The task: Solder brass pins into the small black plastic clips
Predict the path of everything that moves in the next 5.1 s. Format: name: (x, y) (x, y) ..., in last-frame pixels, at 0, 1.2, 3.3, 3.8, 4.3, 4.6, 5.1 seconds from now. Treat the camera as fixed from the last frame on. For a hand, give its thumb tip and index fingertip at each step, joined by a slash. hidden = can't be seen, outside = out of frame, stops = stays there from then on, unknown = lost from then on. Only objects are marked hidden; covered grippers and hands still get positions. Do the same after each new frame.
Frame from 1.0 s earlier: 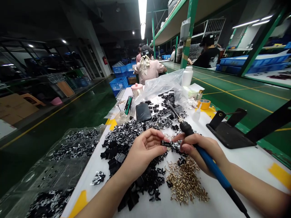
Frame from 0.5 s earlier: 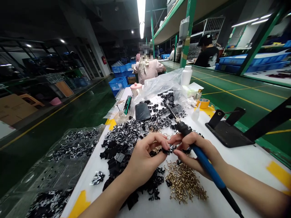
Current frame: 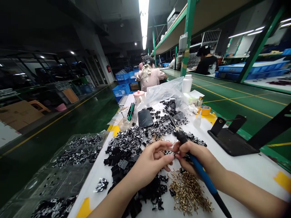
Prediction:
blue-handled soldering iron: (195, 162) (199, 148) hidden hidden (189, 150) (186, 157) (197, 156)
small black plastic clip: hidden hidden hidden hidden (170, 150) (170, 153) (163, 149)
left hand: (175, 155)/(174, 146) (141, 165)/(147, 154) unknown
right hand: (180, 157)/(183, 159) (185, 142)/(186, 147) unknown

